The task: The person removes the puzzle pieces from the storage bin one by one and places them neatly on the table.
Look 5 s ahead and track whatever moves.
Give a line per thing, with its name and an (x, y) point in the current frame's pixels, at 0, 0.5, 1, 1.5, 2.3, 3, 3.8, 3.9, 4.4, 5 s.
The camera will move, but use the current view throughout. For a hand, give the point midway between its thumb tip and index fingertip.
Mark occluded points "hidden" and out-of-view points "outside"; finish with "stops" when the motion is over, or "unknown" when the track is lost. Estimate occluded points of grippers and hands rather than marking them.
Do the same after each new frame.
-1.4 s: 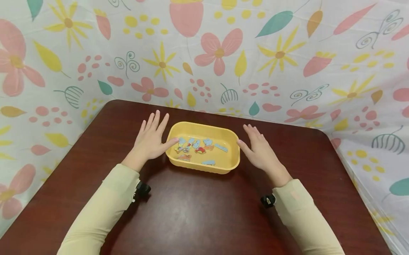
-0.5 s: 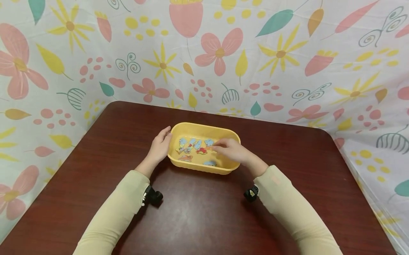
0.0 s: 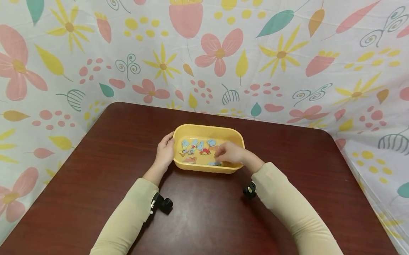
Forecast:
blue puzzle piece with yellow tip: (215, 164) (214, 164) (214, 161) (216, 155) (234, 144) (253, 140) (261, 144) (261, 145) (261, 147) (256, 148)
right hand: (222, 159) (224, 164) (223, 162) (225, 154) (243, 143) (258, 142) (269, 141) (269, 143) stops

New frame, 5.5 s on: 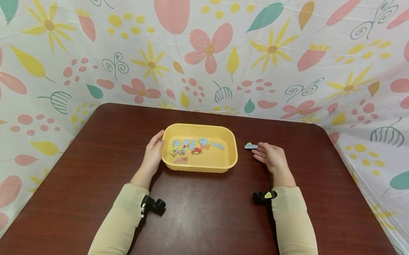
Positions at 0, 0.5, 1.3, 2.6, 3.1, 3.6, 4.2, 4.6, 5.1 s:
long narrow blue puzzle piece: (218, 146) (218, 146) (218, 146) (218, 146) (218, 146) (218, 146) (212, 150) (206, 152) (206, 153)
right hand: (267, 143) (271, 142) (268, 137) (245, 132) (233, 129) (221, 133) (215, 137) (212, 139) (213, 147)

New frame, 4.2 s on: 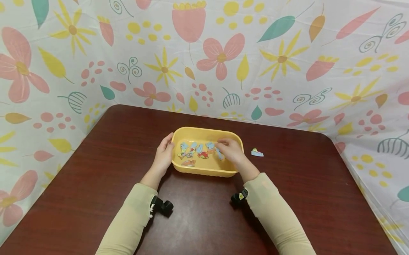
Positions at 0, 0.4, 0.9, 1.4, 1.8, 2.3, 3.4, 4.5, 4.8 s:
long narrow blue puzzle piece: (220, 154) (214, 155) (214, 157) (211, 153) (213, 155) (213, 153) (218, 148) (231, 144) (235, 145)
right hand: (223, 141) (220, 143) (220, 151) (222, 159) (223, 157) (222, 153) (226, 147) (244, 140) (248, 141)

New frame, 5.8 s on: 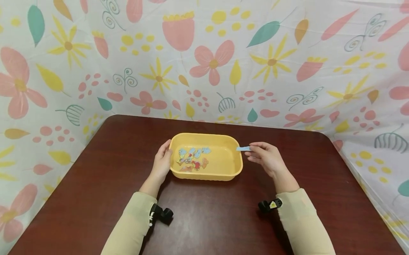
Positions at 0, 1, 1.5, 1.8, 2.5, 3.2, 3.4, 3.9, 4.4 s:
long narrow blue puzzle piece: (243, 149) (267, 149) (271, 152) (271, 154) stops
right hand: (256, 146) (281, 147) (283, 148) (284, 150) (282, 150) (285, 150) (287, 149) (283, 147) (270, 143)

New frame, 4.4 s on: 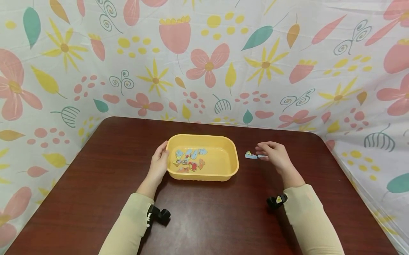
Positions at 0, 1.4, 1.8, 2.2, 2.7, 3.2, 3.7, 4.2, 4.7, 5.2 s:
small angular blue puzzle piece: (202, 152) (202, 152) (202, 152) (203, 152) (203, 154) (202, 154) (206, 155) (207, 155) (209, 155) (212, 153)
right hand: (265, 144) (212, 145) (209, 148) (207, 150) (206, 155) (206, 155) (211, 158) (212, 159) (214, 157) (216, 154)

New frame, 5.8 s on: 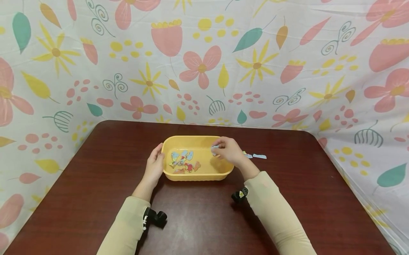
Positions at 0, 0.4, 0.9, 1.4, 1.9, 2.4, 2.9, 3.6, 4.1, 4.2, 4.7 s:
small angular blue puzzle piece: (215, 149) (226, 148) (236, 149) (246, 151) (258, 150) (266, 151) (271, 154) stops
right hand: (218, 148) (229, 143) (241, 143) (255, 145) (267, 147) (277, 148) (282, 151) stops

